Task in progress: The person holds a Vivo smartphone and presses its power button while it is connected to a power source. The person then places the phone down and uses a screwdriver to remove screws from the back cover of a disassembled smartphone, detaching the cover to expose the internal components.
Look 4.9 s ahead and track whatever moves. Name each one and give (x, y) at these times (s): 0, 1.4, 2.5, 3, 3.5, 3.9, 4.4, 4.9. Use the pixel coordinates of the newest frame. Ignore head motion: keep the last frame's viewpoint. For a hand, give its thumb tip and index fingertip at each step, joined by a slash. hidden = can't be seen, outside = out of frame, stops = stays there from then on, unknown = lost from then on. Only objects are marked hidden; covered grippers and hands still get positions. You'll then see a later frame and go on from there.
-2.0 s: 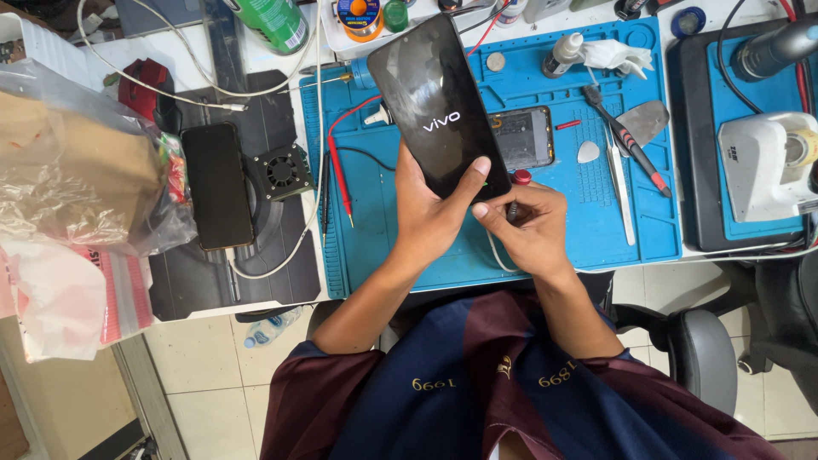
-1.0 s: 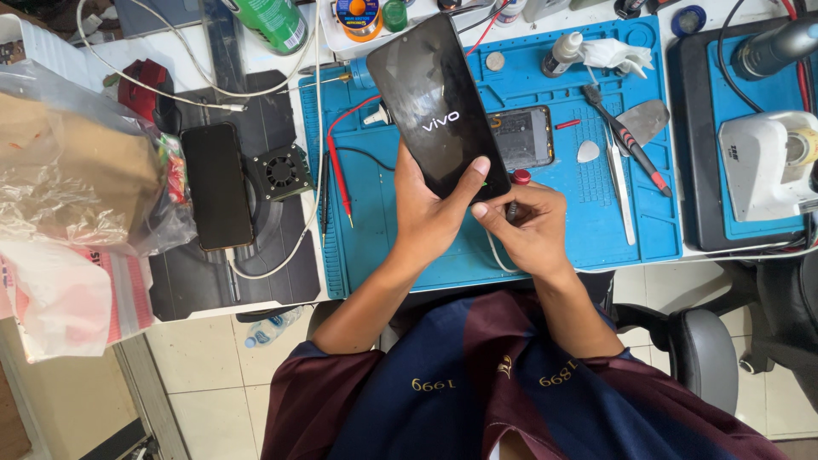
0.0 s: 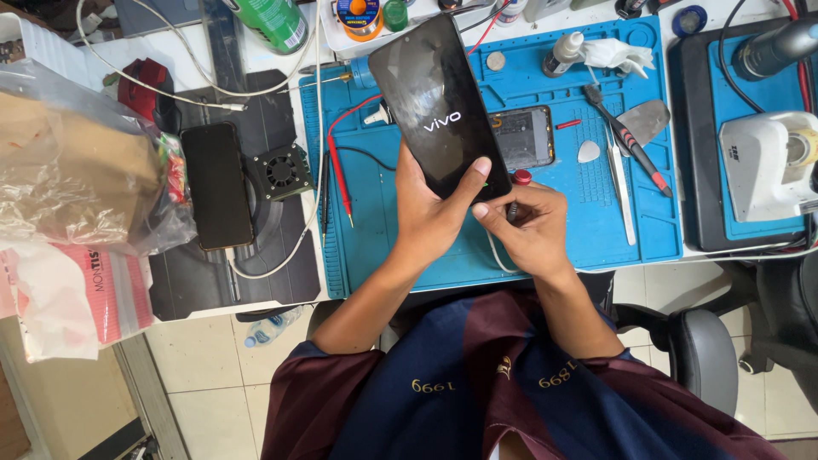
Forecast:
black Vivo smartphone with open back: (440, 115) (440, 115) (441, 137) (466, 150) (457, 162) (459, 166) (495, 168) (522, 208)
white charging cable: (495, 254) (494, 253) (499, 239) (511, 247) (512, 241) (616, 247) (746, 255) (586, 283)
small red-capped screwdriver: (519, 185) (519, 185) (516, 197) (542, 216) (566, 235) (585, 250) hidden hidden
left hand: (483, 161)/(448, 117) (482, 161)/(447, 117) (483, 197)/(465, 150) (506, 215)/(462, 138) (517, 208)/(480, 156) (505, 204)/(476, 166) (493, 209)/(521, 125) (541, 258)/(533, 169)
right hand: (477, 208)/(482, 212) (476, 206)/(480, 210) (495, 217)/(484, 215) (507, 228)/(496, 233) (508, 226)/(499, 233) (549, 271)/(548, 263) (800, 263)/(804, 251) outside

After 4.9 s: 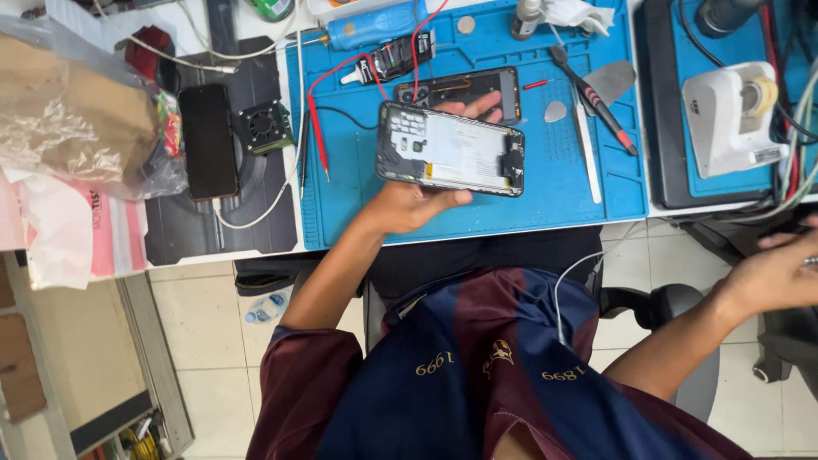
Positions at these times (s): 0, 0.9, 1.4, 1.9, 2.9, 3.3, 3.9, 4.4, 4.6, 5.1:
black Vivo smartphone with open back: (451, 151) (433, 179) (439, 175) (430, 172) (427, 167) (428, 168) (426, 174) stops
white charging cable: (569, 271) (549, 267) stops
small red-capped screwdriver: hidden (505, 147) (518, 119) (457, 117) (450, 127) (445, 129) (429, 135) (413, 141) (416, 136) (414, 125)
left hand: (472, 201)/(460, 111) (421, 220)/(397, 149) (429, 220)/(403, 156) (430, 218)/(403, 152) (421, 216)/(421, 160) (419, 217)/(422, 161) (414, 186)/(416, 150) (411, 164)/(418, 151) stops
right hand: outside/(807, 222) (480, 211)/(478, 135) (495, 138)/(477, 88) (450, 135)/(417, 91) (448, 139)/(435, 92) (440, 141)/(426, 92) (420, 152)/(380, 122) (424, 141)/(386, 101) (405, 147)/(382, 92) (421, 131)/(387, 73)

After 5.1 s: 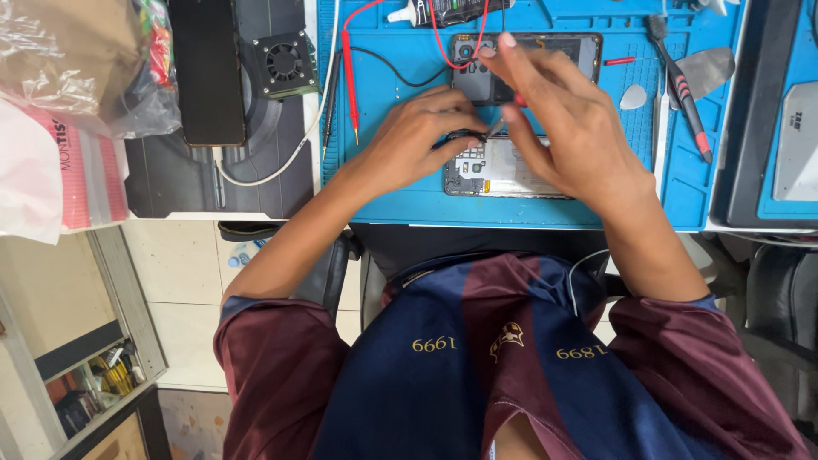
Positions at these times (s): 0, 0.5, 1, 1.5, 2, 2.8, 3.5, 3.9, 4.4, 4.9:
black Vivo smartphone with open back: (505, 169) (510, 167) (499, 174) (499, 174) (499, 174) (495, 190) (499, 194) (513, 194) stops
small red-capped screwdriver: (513, 109) (531, 106) (519, 126) (496, 161) hidden hidden (507, 144) (528, 142) (523, 175) (522, 177)
left hand: (473, 148)/(482, 131) (480, 153)/(483, 137) (475, 127)/(472, 114) (490, 98)/(490, 88) (509, 95)/(513, 87) (465, 163)/(475, 148) (474, 178)/(485, 160) (482, 178)/(486, 165) (474, 118)/(476, 105) (501, 79)/(502, 69)
right hand: (509, 114)/(508, 37) (509, 115)/(521, 43) (501, 135)/(506, 67) (495, 164)/(486, 116) (494, 178)/(518, 159) (522, 157)/(521, 129) (534, 166)/(487, 134) (551, 167)/(515, 147) (537, 197)/(509, 180) (540, 201)/(514, 182)

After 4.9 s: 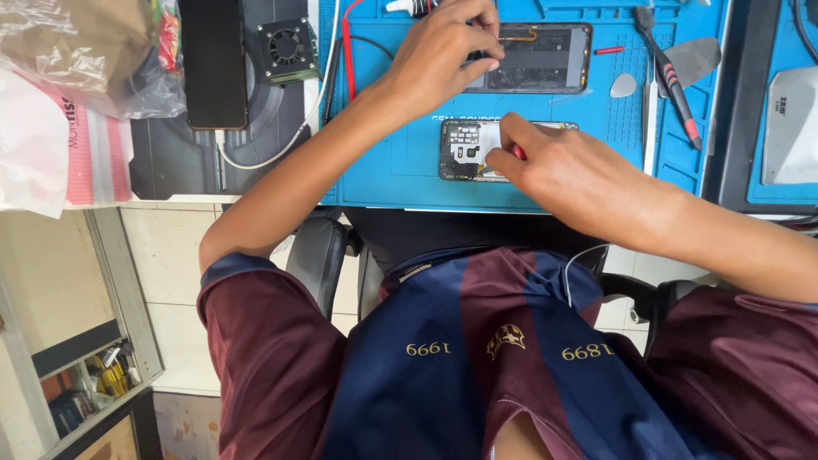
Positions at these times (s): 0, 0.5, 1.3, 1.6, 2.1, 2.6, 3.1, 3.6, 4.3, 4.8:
black Vivo smartphone with open back: (492, 149) (492, 149) (470, 150) (472, 144) (474, 151) (467, 151) (467, 151) (467, 151) (520, 129) (456, 151)
small red-capped screwdriver: (514, 155) hidden hidden (488, 145) (501, 139) (492, 147) (488, 151) hidden hidden (477, 136)
left hand: (494, 67)/(494, 56) (499, 72)/(511, 60) (450, 189)/(461, 158) (461, 196)/(473, 168) (449, 165)/(450, 155) (460, 106)/(457, 93) (495, 86)/(493, 74) (497, 75)/(504, 64) (439, 194)/(444, 166) (444, 177)/(446, 162)
right hand: (532, 178)/(506, 159) (501, 199)/(491, 182) (516, 175)/(484, 138) (516, 169)/(472, 137) (492, 177)/(491, 155) (480, 186)/(489, 160) (485, 180)/(483, 157) (468, 184)/(482, 155) (503, 177)/(457, 139) (498, 163)/(469, 140)

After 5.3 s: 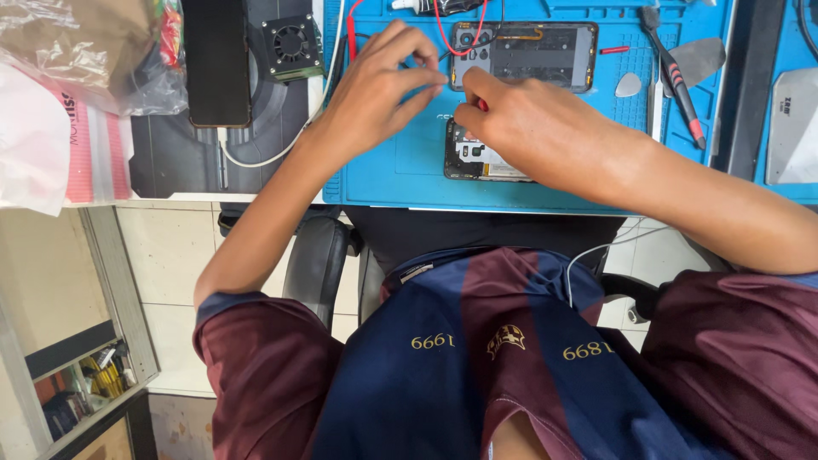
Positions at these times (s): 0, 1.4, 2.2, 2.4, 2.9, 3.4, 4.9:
black Vivo smartphone with open back: (492, 158) (481, 156) (509, 149) stops
left hand: (437, 96)/(436, 85) (433, 146)/(442, 119) (441, 133)/(442, 120) (446, 103)/(446, 93) (466, 76)/(472, 72) (483, 77)/(491, 61) (456, 129)/(461, 114)
right hand: (490, 134)/(479, 118) (496, 130)/(455, 83) (509, 107)/(480, 81) (501, 106)/(481, 76) (509, 106)/(484, 68) (480, 125)/(484, 73) (505, 95)/(488, 72)

